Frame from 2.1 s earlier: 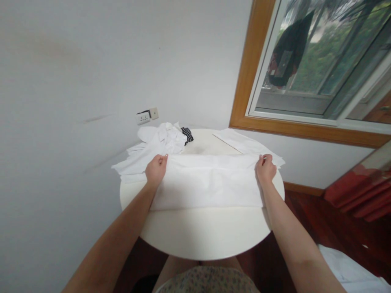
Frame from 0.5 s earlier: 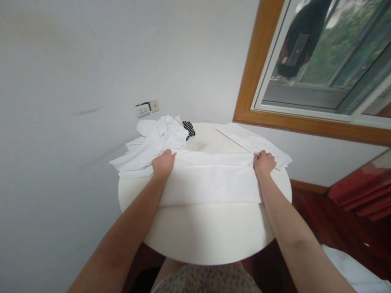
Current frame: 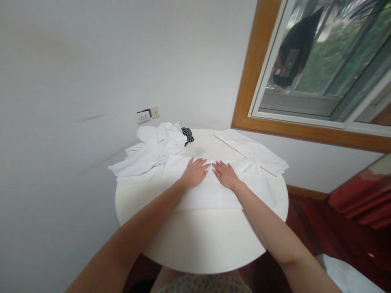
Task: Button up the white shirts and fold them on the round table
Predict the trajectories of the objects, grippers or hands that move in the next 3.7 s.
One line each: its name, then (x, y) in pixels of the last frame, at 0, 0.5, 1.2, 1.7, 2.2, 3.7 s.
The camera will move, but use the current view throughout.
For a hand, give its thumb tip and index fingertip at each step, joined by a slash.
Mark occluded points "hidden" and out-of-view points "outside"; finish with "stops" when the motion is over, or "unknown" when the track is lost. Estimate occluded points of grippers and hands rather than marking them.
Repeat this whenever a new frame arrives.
folded white shirt: (211, 186) (211, 185) (211, 185) (217, 175) (212, 178) (212, 179)
left hand: (207, 171)/(211, 165) (190, 168)/(190, 161) (180, 181)/(174, 178) (178, 152)/(176, 153) (179, 161)/(176, 161) (187, 184)/(189, 175)
right hand: (214, 170)/(212, 163) (238, 166)/(239, 160) (245, 184)/(248, 178) (253, 160)/(255, 164) (245, 160)/(248, 161) (245, 184)/(244, 176)

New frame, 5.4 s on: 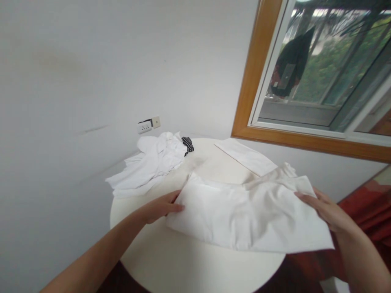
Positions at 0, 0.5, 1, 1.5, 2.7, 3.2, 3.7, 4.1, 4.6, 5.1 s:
folded white shirt: (244, 213) (269, 146) (260, 155) (252, 162) stops
white button-up shirt: (153, 160) (153, 160) (153, 160) (153, 162) (201, 197) (201, 199) (202, 199) (208, 199) (209, 207) (204, 215)
left hand: (186, 209)/(192, 195) (217, 114)/(215, 111) (220, 168)/(222, 161) (182, 162)/(184, 154) (210, 183)/(215, 183) (203, 179)/(204, 176) (190, 171)/(190, 172) (172, 165)/(175, 156) (208, 185)/(208, 178) (199, 176)/(205, 171)
right hand: (295, 194)/(292, 189) (307, 149)/(307, 145) unknown

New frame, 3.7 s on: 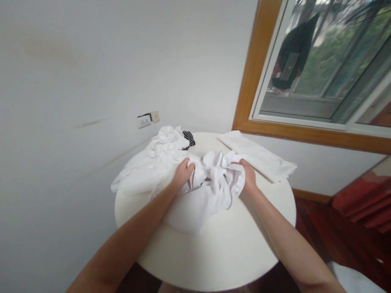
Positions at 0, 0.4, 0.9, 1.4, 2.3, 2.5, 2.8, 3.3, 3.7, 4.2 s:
white button-up shirt: (206, 190) (213, 191) (213, 198) (208, 205) (208, 198) (209, 198) (211, 200) (211, 203) (210, 211) (208, 216)
left hand: (192, 164)/(193, 165) (174, 158)/(177, 149) (211, 177)/(211, 170) (202, 168)/(208, 163) (192, 158)/(197, 156) (192, 156)/(196, 157) (199, 162)/(202, 152) (208, 168)/(211, 156) (213, 185)/(206, 168) (203, 184)/(201, 181)
right hand: (236, 162)/(239, 166) (242, 158)/(243, 159) (223, 176)/(220, 176) (219, 192)/(218, 191) (246, 169)/(241, 166) (243, 169)/(236, 161) (236, 167)/(231, 160) (239, 157)/(238, 166) (228, 181)/(230, 185) (221, 180)/(223, 182)

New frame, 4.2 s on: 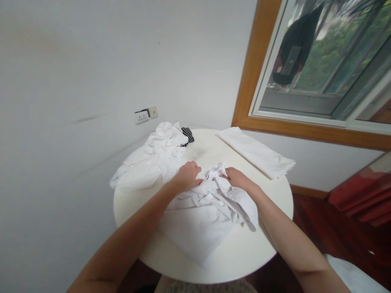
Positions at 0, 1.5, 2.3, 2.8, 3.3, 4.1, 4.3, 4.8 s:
white button-up shirt: (206, 212) (216, 242) (213, 219) (212, 219) (212, 219) (212, 216) stops
left hand: (201, 181)/(199, 177) (208, 212)/(216, 189) (197, 156)/(202, 147) (205, 169)/(212, 160) (212, 173)/(214, 168) (210, 174)/(213, 168) (209, 173)/(212, 168) (206, 172)/(210, 167)
right hand: (220, 176)/(221, 179) (234, 189)/(235, 188) (233, 151)/(233, 151) (236, 162)/(233, 162) (233, 160)/(229, 157) (235, 151)/(234, 153) (237, 155)/(235, 155) (242, 168)/(241, 165)

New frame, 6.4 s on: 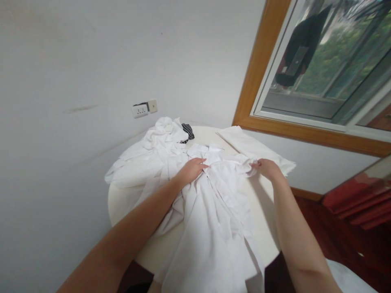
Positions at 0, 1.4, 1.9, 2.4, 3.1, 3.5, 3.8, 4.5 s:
white button-up shirt: (211, 216) (218, 215) (215, 215) (213, 212) (212, 216) (212, 209) stops
left hand: (201, 168)/(208, 167) (204, 170)/(211, 168) (203, 168)/(209, 163) (192, 158)/(190, 159) (207, 169)/(208, 162) (193, 147)/(196, 142) (199, 151)/(201, 146) (199, 149)/(196, 145)
right hand: (250, 163)/(255, 164) (271, 145)/(273, 144) (224, 160)/(222, 161) (212, 171)/(211, 164) (218, 166)/(218, 165) (221, 154)/(219, 154) (219, 152)/(217, 149) (219, 154)/(222, 156)

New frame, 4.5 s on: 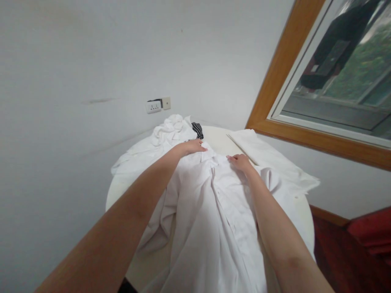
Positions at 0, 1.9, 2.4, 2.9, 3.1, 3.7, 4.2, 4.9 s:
white button-up shirt: (215, 218) (212, 218) (211, 223) (210, 226) (207, 225) (206, 230) (206, 228) (208, 227)
left hand: (207, 150)/(204, 146) (215, 146)/(214, 146) (215, 154)/(214, 152) (207, 156)/(210, 150) (197, 155)/(196, 150) (181, 162)/(174, 161) (172, 152)/(170, 149) (207, 165)/(210, 164)

